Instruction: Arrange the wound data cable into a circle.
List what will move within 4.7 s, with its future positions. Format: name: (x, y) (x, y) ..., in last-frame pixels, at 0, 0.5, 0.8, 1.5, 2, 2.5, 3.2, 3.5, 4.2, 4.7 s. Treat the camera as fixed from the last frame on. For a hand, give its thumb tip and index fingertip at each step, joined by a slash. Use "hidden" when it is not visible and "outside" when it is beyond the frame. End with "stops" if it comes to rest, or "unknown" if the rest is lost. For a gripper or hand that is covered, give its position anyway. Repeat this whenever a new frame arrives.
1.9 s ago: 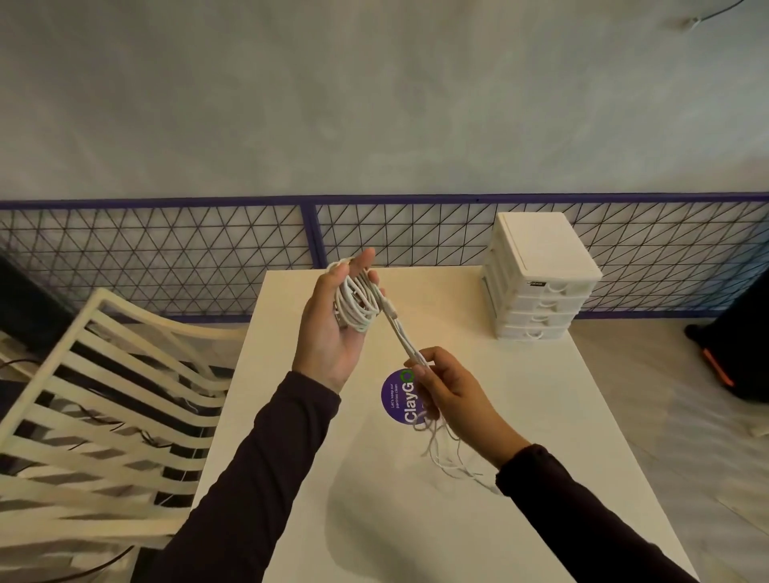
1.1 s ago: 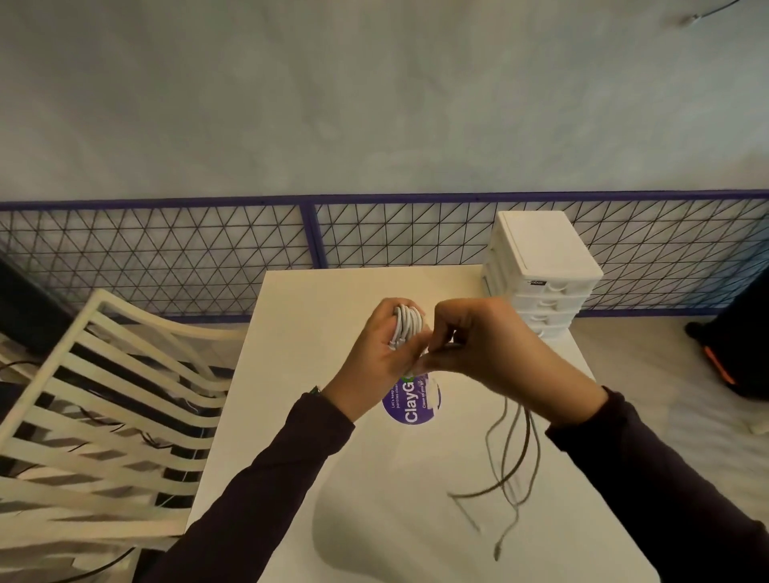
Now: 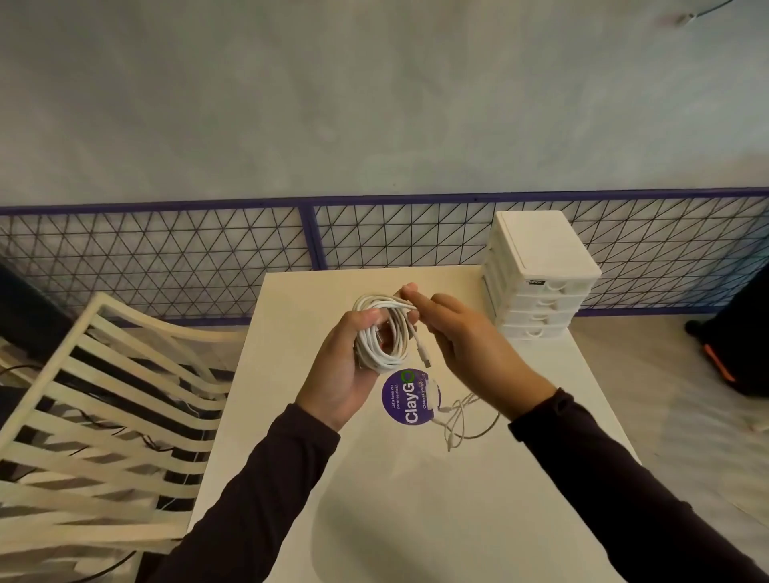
white data cable bundle: (383, 333) (397, 335) (398, 335) (387, 309) (400, 308) (403, 334) (413, 364) (406, 363) (400, 317) (358, 305)
left hand: (386, 316)/(411, 302) (402, 312)/(432, 301) (397, 311)/(429, 301) (385, 287)/(400, 279) (426, 316)/(419, 286) (426, 329)/(420, 319) (424, 370)/(443, 359) (408, 354)/(434, 355) (397, 298)/(420, 290) (352, 286)/(363, 286)
right hand: (422, 318)/(403, 282) (407, 356)/(422, 295) (409, 352)/(416, 300) (401, 351)/(392, 345) (402, 372)/(410, 367) (409, 369)/(430, 329) (422, 317)/(403, 306) (420, 327)/(396, 313) (416, 332)/(395, 338) (410, 399)/(401, 400)

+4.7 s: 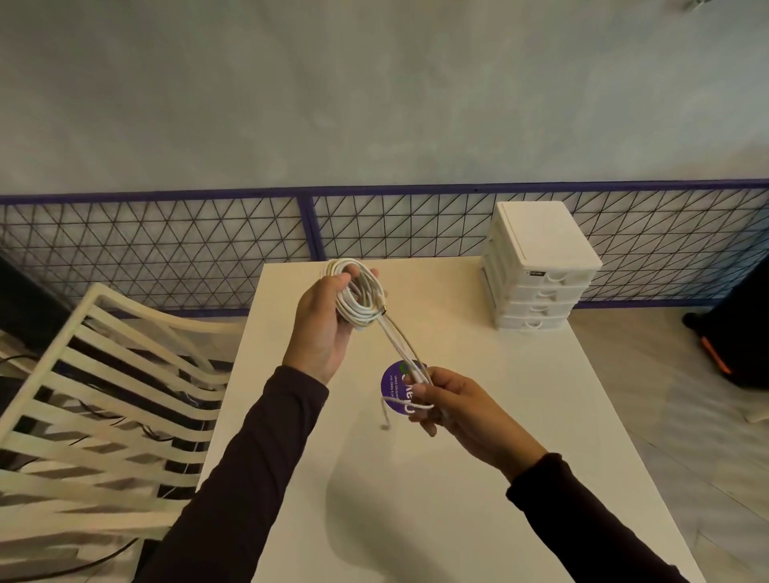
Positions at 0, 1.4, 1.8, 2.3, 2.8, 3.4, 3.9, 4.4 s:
white data cable bundle: (358, 295) (395, 321) (395, 329) (400, 347) (390, 343) (394, 338) (364, 333) (369, 332)
left hand: (352, 275)/(363, 275) (420, 315)/(409, 302) (430, 341)/(410, 312) (427, 349)/(418, 331) (392, 322)/(409, 311) (392, 310)/(412, 315) (360, 304)/(370, 304) (371, 310)/(387, 299)
right hand: (410, 389)/(401, 390) (403, 345)/(410, 343) (397, 338)/(417, 336) (419, 358)/(422, 323) (453, 296)/(445, 287) (431, 322)/(431, 316) (501, 300)/(497, 268) (508, 294)/(482, 265)

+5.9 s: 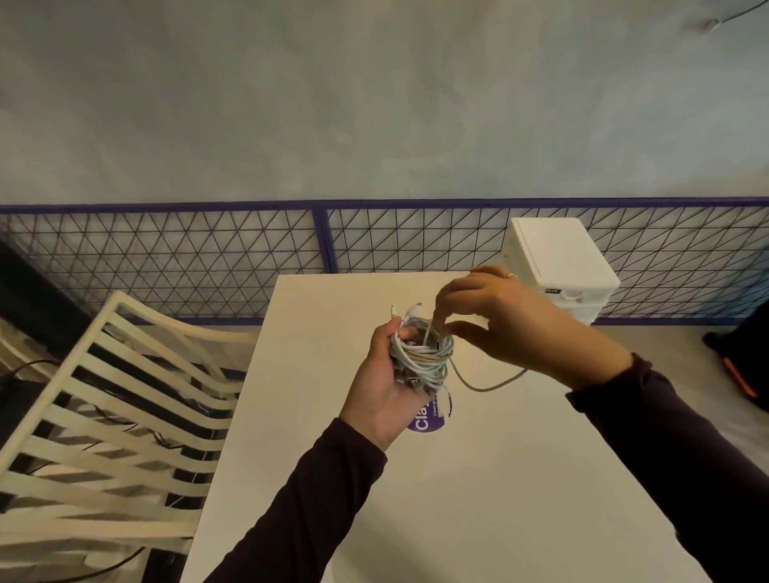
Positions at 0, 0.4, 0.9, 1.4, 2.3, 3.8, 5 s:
white data cable bundle: (421, 355) (435, 357) (410, 347) (416, 345) (404, 313) (424, 341) (435, 374)
left hand: (401, 320)/(412, 342) (421, 326)/(439, 341) (399, 321)/(420, 322) (400, 326)/(432, 322) (382, 297)/(405, 293) (429, 321)/(440, 313) (436, 361)/(442, 351)
right hand: (444, 333)/(432, 324) (445, 334)/(427, 340) (539, 236)/(534, 209) (432, 382)/(429, 372) (410, 393)/(389, 378) (537, 238)/(501, 252) (441, 361)/(437, 343)

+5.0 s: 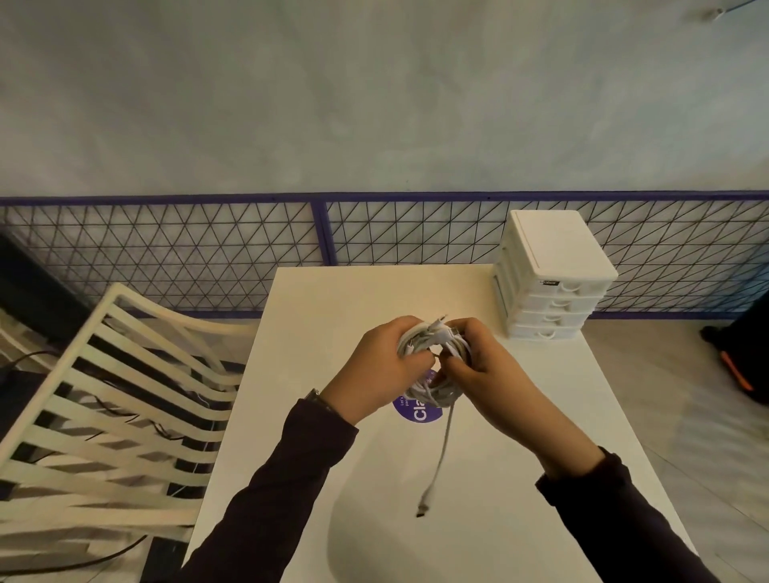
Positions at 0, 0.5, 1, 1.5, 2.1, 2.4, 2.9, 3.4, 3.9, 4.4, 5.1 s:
white data cable bundle: (433, 362) (428, 380) (429, 383) (435, 385) (429, 394) (448, 377) (432, 369) (444, 367) (443, 387) (428, 400) (451, 420)
left hand: (433, 350)/(439, 340) (432, 381)/(448, 367) (421, 370)/(452, 361) (411, 347)/(419, 317) (385, 314)/(381, 294) (444, 372)/(448, 367) (442, 387)/(450, 372) (454, 407)/(474, 393) (423, 394)/(442, 393) (427, 415)/(437, 400) (405, 371)/(406, 376)
right hand: (439, 350)/(434, 331) (443, 364)/(434, 354) (417, 347)/(425, 347) (427, 345)/(436, 358) (415, 362)/(431, 368) (453, 338)/(445, 358) (432, 364)/(431, 360) (443, 372)/(446, 359) (432, 381)/(437, 371) (422, 393)/(421, 380) (434, 367)/(416, 391)

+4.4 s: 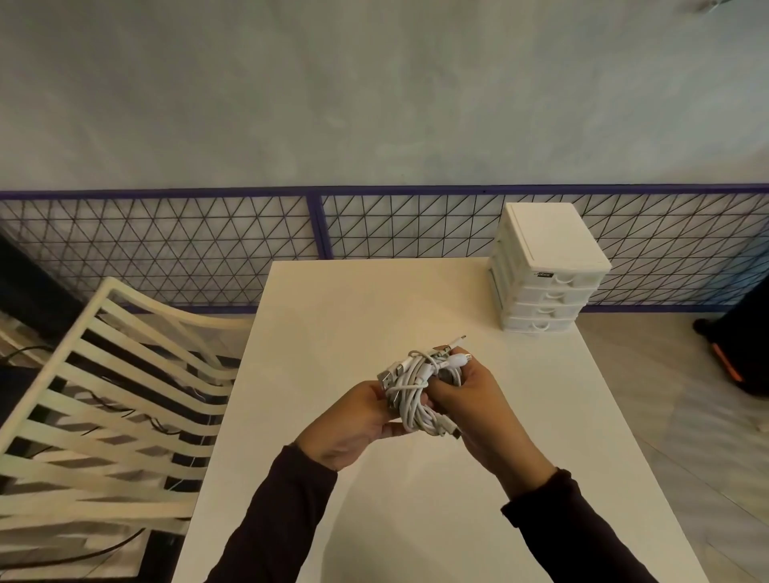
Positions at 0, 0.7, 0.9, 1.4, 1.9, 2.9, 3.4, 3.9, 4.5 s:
white data cable bundle: (423, 389) (445, 408) (434, 409) (432, 398) (434, 403) (436, 422) (437, 412) (424, 415) (445, 401)
left hand: (421, 403)/(431, 389) (400, 360)/(400, 365) (409, 354)/(406, 350) (410, 359)/(423, 344) (406, 375)/(423, 362) (408, 396)/(421, 378) (405, 384)/(415, 371) (399, 363)/(409, 370) (411, 379)/(425, 365)
right hand: (416, 382)/(416, 370) (428, 356)/(410, 381) (418, 356)/(410, 386) (424, 351)/(420, 373) (422, 353)/(411, 376) (403, 375)/(407, 391) (411, 362)/(416, 377) (413, 357)/(425, 377) (448, 347)/(456, 373)

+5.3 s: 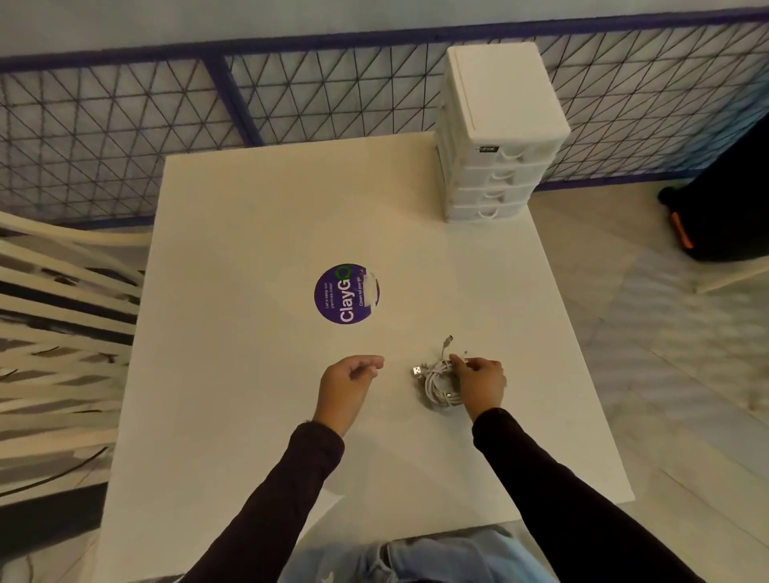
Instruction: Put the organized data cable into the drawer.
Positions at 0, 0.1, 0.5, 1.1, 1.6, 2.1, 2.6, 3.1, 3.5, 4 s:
white data cable bundle: (440, 383) (441, 385) (439, 385) (439, 385) (439, 385) (439, 385) (452, 360) (502, 218) (511, 211) (511, 211)
translucent plastic drawer: (491, 195) (491, 195) (491, 195) (493, 196) (502, 220) (501, 238) stops
left hand: (371, 371)/(384, 361) (376, 366)/(391, 357) (425, 228)/(437, 221) (489, 142)/(494, 123) stops
right hand: (448, 353)/(454, 368) (449, 352)/(455, 365) (498, 282)/(495, 282) (496, 225)/(498, 194) (521, 273)/(508, 251) (442, 381)/(451, 320) (445, 380)/(455, 338) (485, 236)/(512, 213) (487, 232)/(526, 203) (532, 268)/(519, 270)

